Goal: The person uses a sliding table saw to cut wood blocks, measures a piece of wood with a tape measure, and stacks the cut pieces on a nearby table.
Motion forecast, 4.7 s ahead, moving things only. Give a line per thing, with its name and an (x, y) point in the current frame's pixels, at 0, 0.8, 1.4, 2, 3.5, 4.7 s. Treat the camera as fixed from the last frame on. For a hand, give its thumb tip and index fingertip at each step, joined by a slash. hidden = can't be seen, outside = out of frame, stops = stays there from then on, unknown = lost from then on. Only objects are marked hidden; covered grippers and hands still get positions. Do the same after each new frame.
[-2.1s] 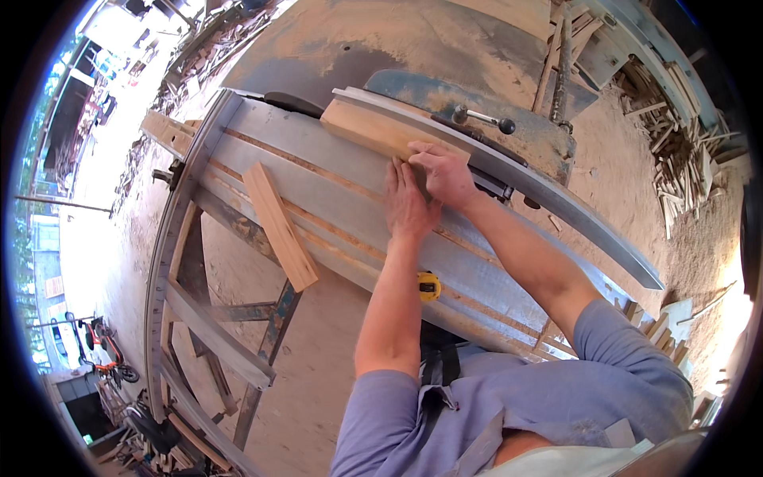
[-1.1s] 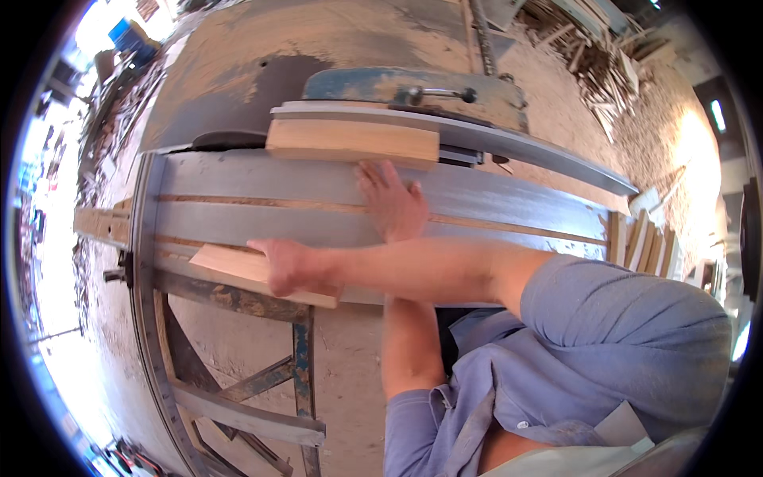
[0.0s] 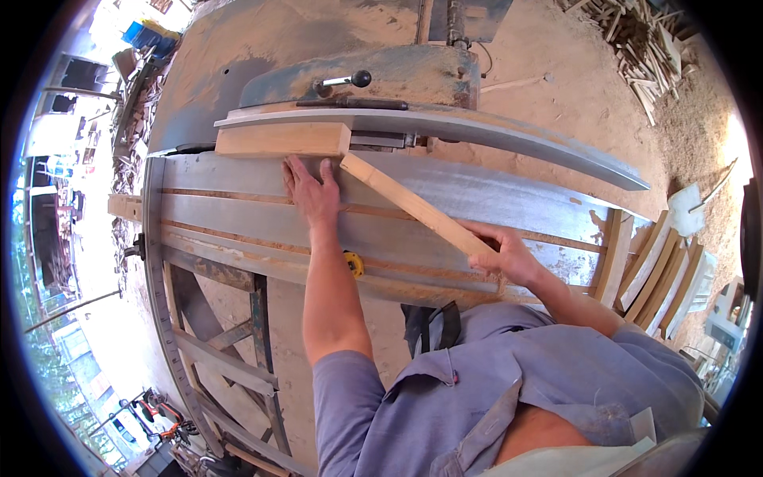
wooden push stick: (420, 212) (406, 196) (398, 197) (394, 201) (362, 199) (318, 196)
thick wood block: (283, 140) (275, 141) (270, 140) (266, 143) (251, 144) (231, 147)
metal sliding saw table: (376, 227) (336, 228) (335, 228) (335, 226) (340, 216) (329, 211)
left hand: (327, 162)/(290, 156) (328, 159)/(286, 155) (326, 158)/(282, 154) (319, 157)/(277, 155) (303, 155)/(258, 157) (275, 159)/(234, 163)
right hand: (471, 262)/(459, 224) (470, 242)/(457, 204) (463, 240)/(452, 203) (456, 240)/(445, 202) (426, 233)/(416, 195) (374, 223)/(368, 187)

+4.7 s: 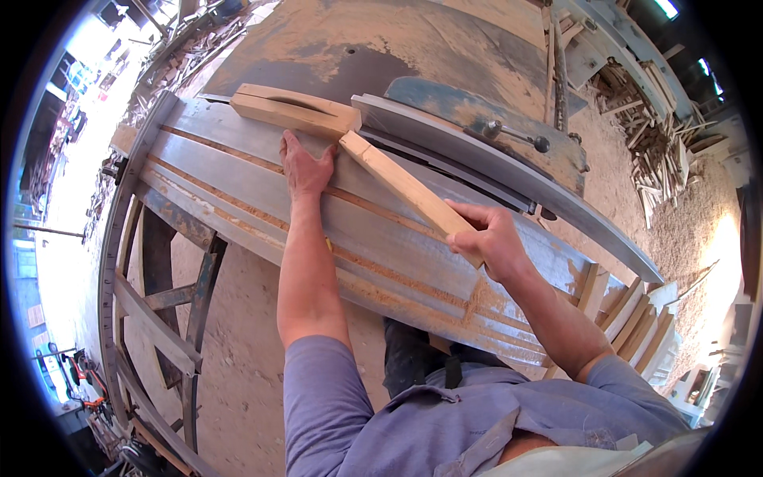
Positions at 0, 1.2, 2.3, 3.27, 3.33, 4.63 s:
wooden push stick: (409, 193) (322, 186) (386, 205) (405, 224) (402, 221) (398, 213)
thick wood block: (296, 113) (271, 119) (271, 119) (271, 119) (271, 119) (210, 156)
sawn wood piece: hidden (299, 99) (299, 99) (274, 94) (252, 94) (186, 119)
metal sliding saw table: (352, 224) (337, 211) stops
left hand: (332, 148)/(285, 133) (228, 299)/(212, 285) (214, 124)/(219, 104) (231, 99)/(240, 79) (213, 103)/(221, 83) (188, 188)/(179, 146)
right hand: (450, 240)/(444, 206) (359, 243)/(345, 217) (409, 276)/(411, 240) (412, 286)/(415, 249) stops

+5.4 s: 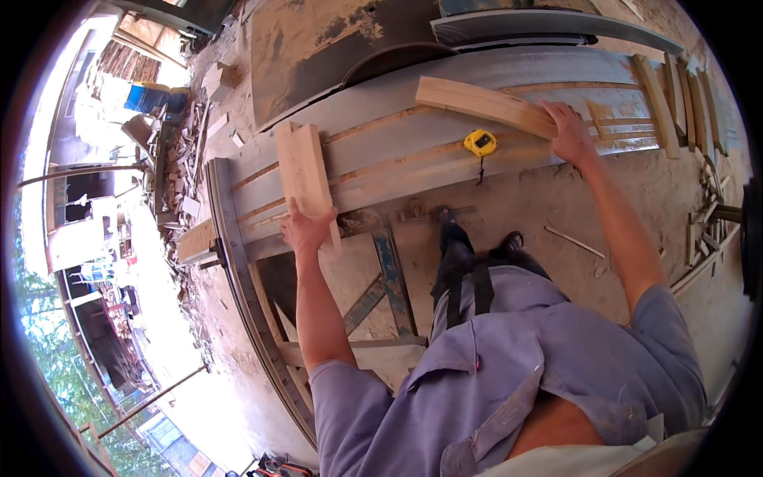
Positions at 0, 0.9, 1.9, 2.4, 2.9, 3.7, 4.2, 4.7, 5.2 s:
wooden push stick: (486, 105) (652, 102) stops
thick wood block: (314, 181) (549, 146) (713, 181) (721, 191) (705, 126) (717, 112) (715, 106) stops
sawn wood piece: (290, 173) (575, 204) (716, 167) (729, 182) (727, 140) (711, 104) (711, 110) stops
left hand: (332, 210)/(299, 203) (557, 235)/(557, 197) (720, 192)/(715, 183) (731, 192)/(725, 173) (727, 157)/(718, 128) (707, 117)/(701, 96) (704, 122)/(698, 104) stops
right hand: (562, 136)/(545, 104) (576, 259)/(580, 201) (726, 214)/(721, 196) (735, 222)/(728, 204) (719, 153)/(721, 134) unknown

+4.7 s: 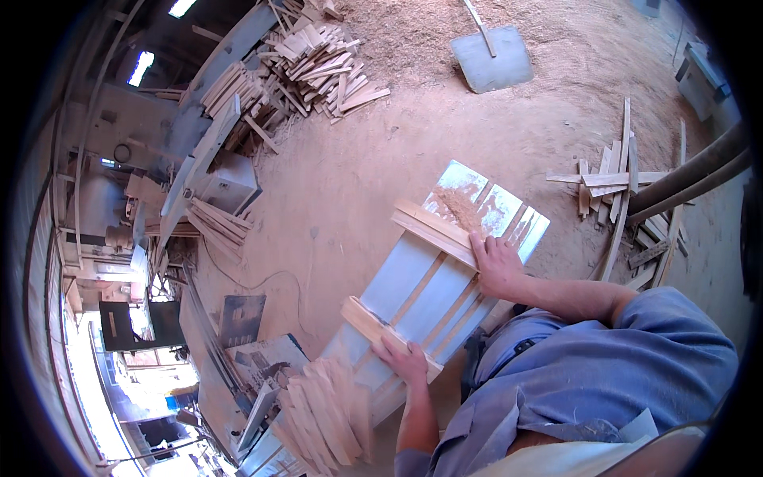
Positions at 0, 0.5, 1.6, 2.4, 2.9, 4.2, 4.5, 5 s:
thick wood block: (441, 235) (441, 238) (433, 274) stops
right hand: (487, 274)/(477, 233) (486, 270)/(475, 229) (463, 310)/(449, 270) (471, 300)/(452, 266) (469, 299)/(452, 267) (467, 302)/(452, 268) (468, 302)/(452, 268) (464, 302)/(447, 263)

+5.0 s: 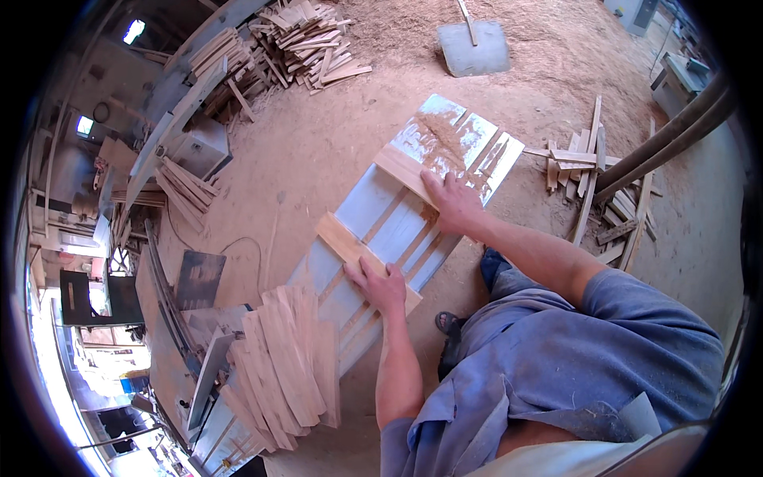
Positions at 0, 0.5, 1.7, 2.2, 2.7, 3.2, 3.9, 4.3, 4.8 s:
thick wood block: (415, 178) (415, 180) (412, 178) (411, 179) (410, 180) (393, 218) stops
sawn wood piece: (367, 261) (367, 261) (367, 260) (367, 261) (368, 261) (381, 240) (386, 246) stops
pair of knotty wood boards: hidden hidden hidden hidden hidden (291, 360) (292, 362) (325, 335) (368, 268)
right hand: (444, 216)/(427, 172) (444, 215)/(430, 173) (446, 214)/(430, 172) (445, 213)/(429, 172) (440, 212)/(425, 169) (400, 224)/(398, 188) (401, 225)/(397, 192) stops

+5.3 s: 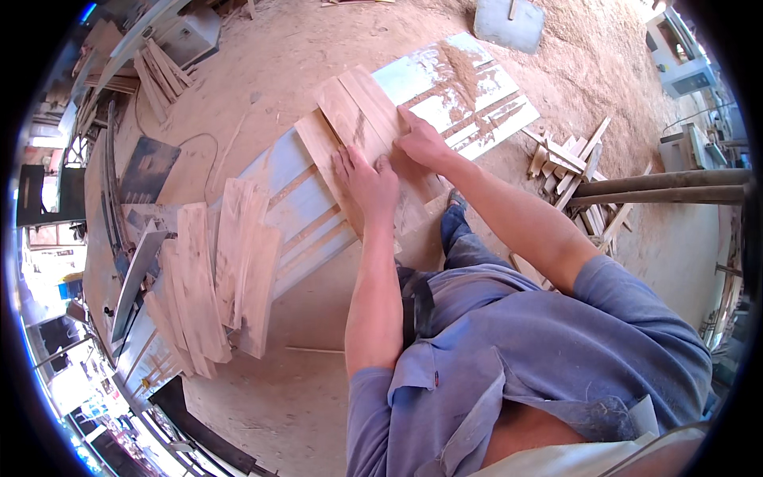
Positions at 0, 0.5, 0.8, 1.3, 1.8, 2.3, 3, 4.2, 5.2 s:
pale wood board: hidden (229, 252) (231, 251) (326, 184) (344, 177) (346, 177) (346, 177) (346, 177) hidden
bunch of pale wood boards: (256, 280) (256, 280) (256, 280) (256, 280) (256, 280) (263, 252) (307, 222) (320, 198) (308, 189)
pale wood plank: (200, 280) (200, 280) (200, 280) (200, 280) (200, 280) (200, 280) (200, 280) (200, 280) (205, 264)
left hand: (379, 159)/(344, 147) (353, 191)/(329, 176) (253, 247)/(231, 231) (340, 181)/(313, 179) (365, 167)/(324, 160) (287, 275)/(243, 243) (325, 231)/(285, 221) (380, 273)/(329, 233) (224, 295)/(192, 269)
right hand: (399, 138)/(404, 106) (399, 138)/(407, 107) (400, 136)/(410, 104) (400, 138)/(411, 105) (399, 135)/(408, 103) (399, 138)/(409, 108) (395, 139)/(407, 110) (401, 149)/(410, 113) (316, 282)/(297, 257)

